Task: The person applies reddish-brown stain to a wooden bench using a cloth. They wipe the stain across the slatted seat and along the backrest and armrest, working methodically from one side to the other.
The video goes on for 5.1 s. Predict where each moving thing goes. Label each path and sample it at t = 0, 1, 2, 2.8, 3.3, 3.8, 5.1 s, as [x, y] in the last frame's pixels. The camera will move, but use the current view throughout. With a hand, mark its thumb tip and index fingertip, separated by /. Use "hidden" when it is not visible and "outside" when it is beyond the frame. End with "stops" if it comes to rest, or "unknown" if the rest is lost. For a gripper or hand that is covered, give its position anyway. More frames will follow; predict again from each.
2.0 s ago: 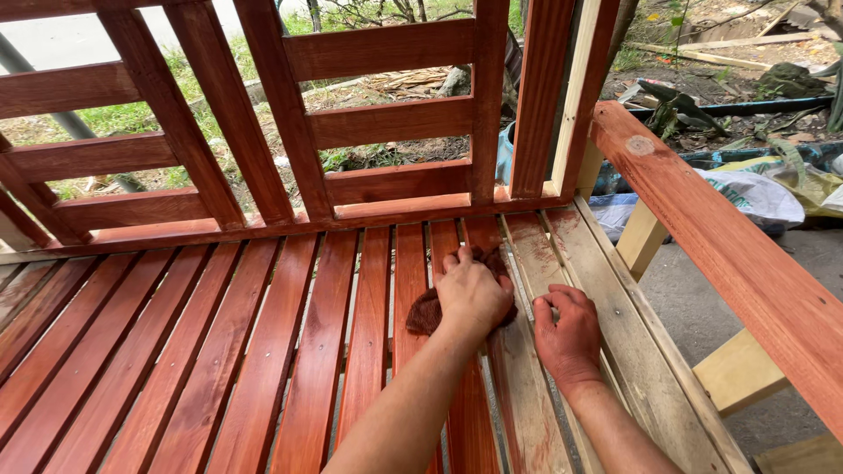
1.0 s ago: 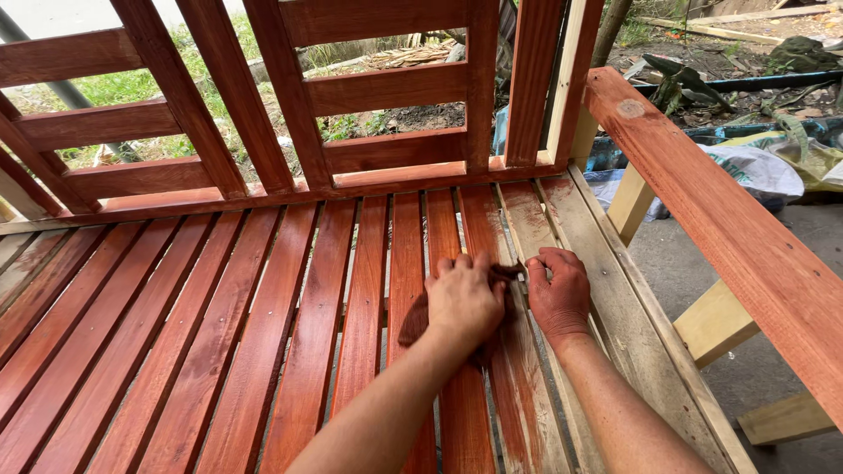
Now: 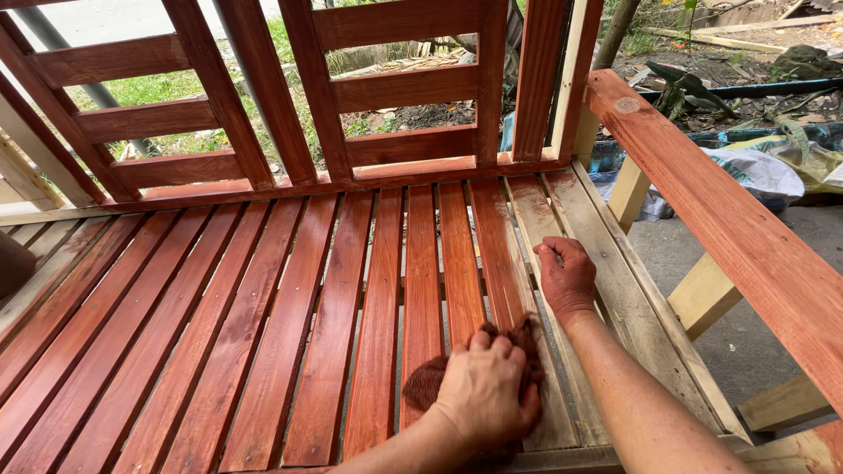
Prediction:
reddish-brown staining cloth: [474, 375] [547, 370] [484, 211] [508, 237] [526, 215] [506, 225] [528, 230]
left hand: [534, 393]/[508, 373] [583, 408]/[577, 355] [517, 204]/[512, 190] [531, 217]/[522, 208] [512, 208]/[500, 188] [480, 229]/[480, 225] [509, 223]/[504, 215]
right hand: [544, 248]/[540, 247] [592, 240]/[578, 246] [522, 204]/[524, 188] [545, 215]/[549, 199] [555, 181]/[549, 179] [493, 182]/[507, 176] [525, 183]/[545, 181]

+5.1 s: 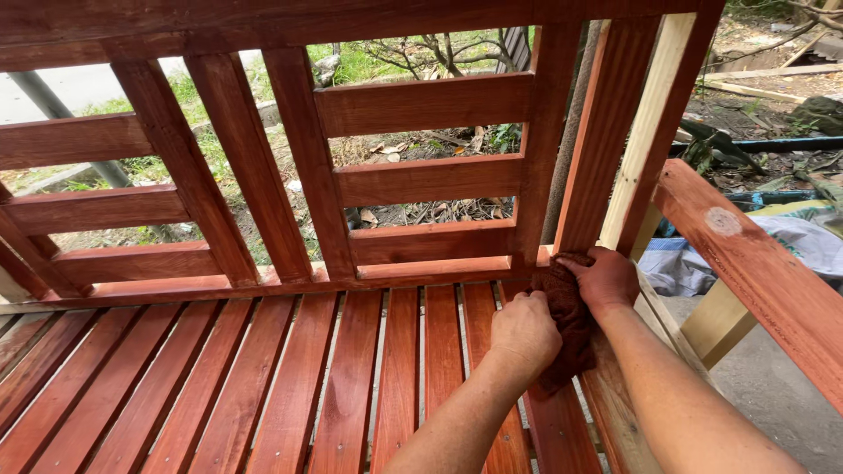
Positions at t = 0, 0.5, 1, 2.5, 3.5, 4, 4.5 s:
reddish-brown staining cloth: [564, 327] [567, 325] [568, 323] [576, 326] [556, 316] [613, 363] [632, 416]
left hand: [546, 325]/[538, 311] [543, 324]/[543, 314] [542, 323]/[546, 309] [600, 349]/[558, 307] [585, 352]/[562, 321] [570, 344]/[585, 326] [615, 440]/[588, 424]
right hand: [557, 264]/[579, 261] [564, 272]/[580, 267] [580, 267]/[601, 267] [608, 316]/[598, 300] [598, 333]/[581, 312] [660, 358]/[634, 311] outside/[653, 437]

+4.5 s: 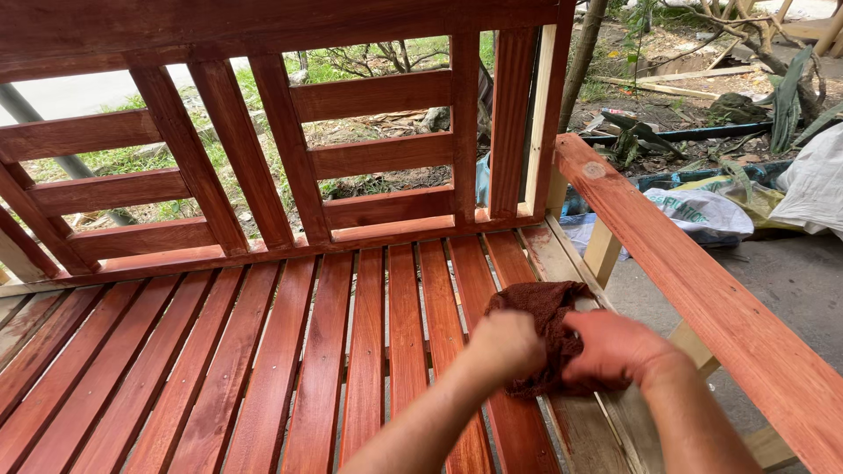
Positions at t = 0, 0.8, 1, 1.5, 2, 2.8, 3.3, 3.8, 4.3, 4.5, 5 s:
reddish-brown staining cloth: [548, 329] [529, 277] [520, 260] [510, 245] [508, 254] [536, 305] [560, 381] [576, 420] [565, 337] [571, 314] [555, 318]
left hand: [535, 347]/[520, 344] [524, 298]/[513, 272] [518, 277]/[499, 253] [509, 262]/[494, 243] [509, 286]/[498, 269] [529, 341]/[517, 321] [577, 454]/[552, 416] outside/[562, 415] [570, 360]/[542, 302] [565, 315]/[548, 271] [529, 292]/[558, 272]
right hand: [565, 378]/[564, 344] [533, 300]/[540, 287] [525, 276]/[532, 267] [513, 259]/[520, 249] [514, 277]/[528, 275] [534, 330]/[550, 330] [571, 415]/[591, 419] [589, 441]/[594, 432] [583, 390]/[592, 337] [576, 382]/[586, 327] [562, 390]/[538, 352]

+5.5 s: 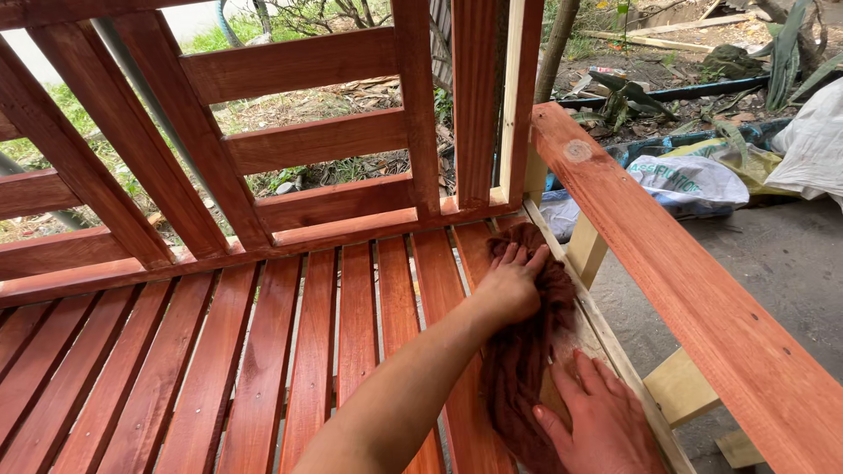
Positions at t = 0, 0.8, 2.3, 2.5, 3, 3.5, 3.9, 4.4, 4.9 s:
reddish-brown staining cloth: [524, 342] [529, 327] [531, 284] [533, 288] [536, 288] [535, 274] [519, 258] [521, 278] [525, 306]
left hand: [538, 290]/[542, 242] [544, 299]/[546, 265] [553, 246]/[531, 232] [537, 233]/[525, 218] [547, 220]/[549, 203] [562, 223]/[558, 210] [559, 234]/[549, 220] [571, 312]/[565, 314] [598, 295]/[554, 254]
right hand: [541, 410]/[558, 362] [540, 416]/[553, 358] [538, 414]/[550, 356] [539, 416]/[551, 358] [537, 416]/[549, 359] [542, 427]/[553, 374] [540, 406]/[551, 359] [553, 381]/[549, 352] [599, 374]/[608, 352]

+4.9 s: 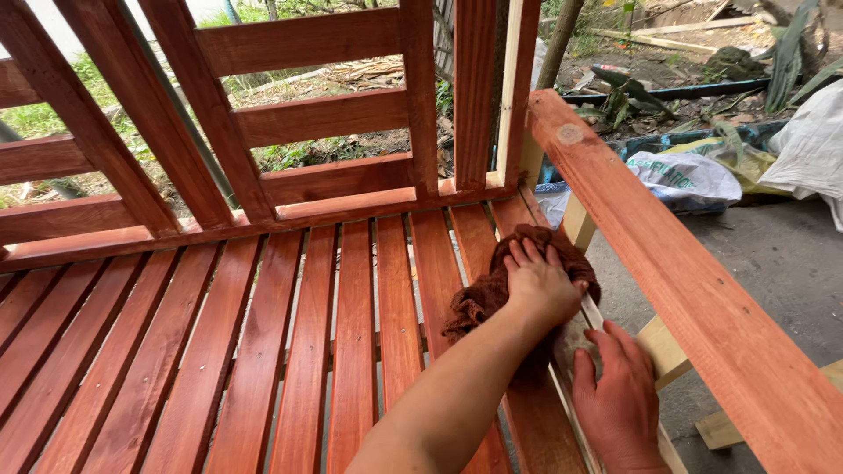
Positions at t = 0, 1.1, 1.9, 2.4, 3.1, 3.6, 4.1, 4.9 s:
left hand: [586, 280]/[546, 240] [611, 225]/[576, 184] [600, 221]/[597, 205] [560, 217]/[558, 206] [583, 225]/[584, 206] [595, 224]/[559, 201] [615, 203]/[571, 170] [503, 216]/[502, 211]
right hand: [582, 352]/[592, 332] [554, 355]/[575, 338] [550, 356]/[578, 332] [550, 355]/[574, 332] [552, 349]/[571, 334] [539, 356]/[572, 332] [549, 353]/[572, 337] [565, 346]/[574, 340]

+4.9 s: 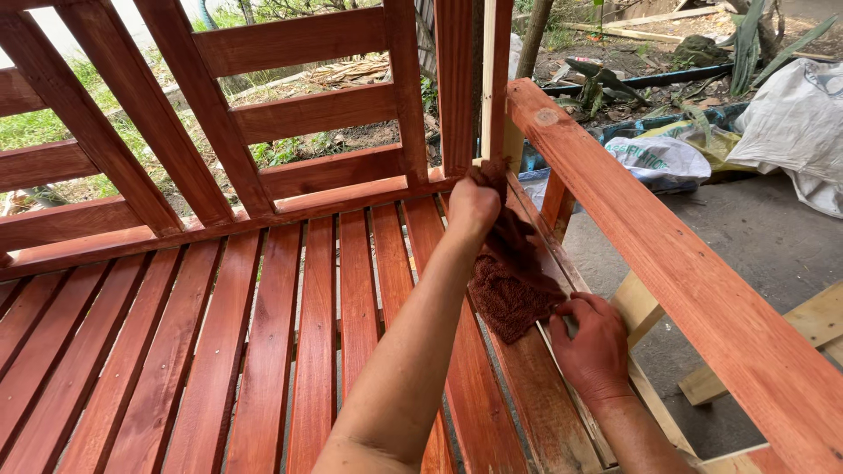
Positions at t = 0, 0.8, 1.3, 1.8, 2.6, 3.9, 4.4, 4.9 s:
reddish-brown staining cloth: [507, 263] [526, 313] [520, 287] [515, 278] [506, 268] [531, 322] [540, 323] [533, 317]
left hand: [490, 201]/[490, 196] [568, 335]/[559, 318] [532, 221]/[525, 203] [533, 193]/[529, 192] [547, 243]/[542, 229] [638, 301]/[646, 263] [656, 286]/[646, 240] [655, 258]/[651, 224]
right hand: [554, 313]/[562, 308] [588, 335]/[590, 330] [576, 344]/[578, 342] [574, 361]/[575, 367] [597, 327]/[589, 330] [636, 325]/[629, 330] [636, 322]/[634, 329] [648, 322]/[635, 329]

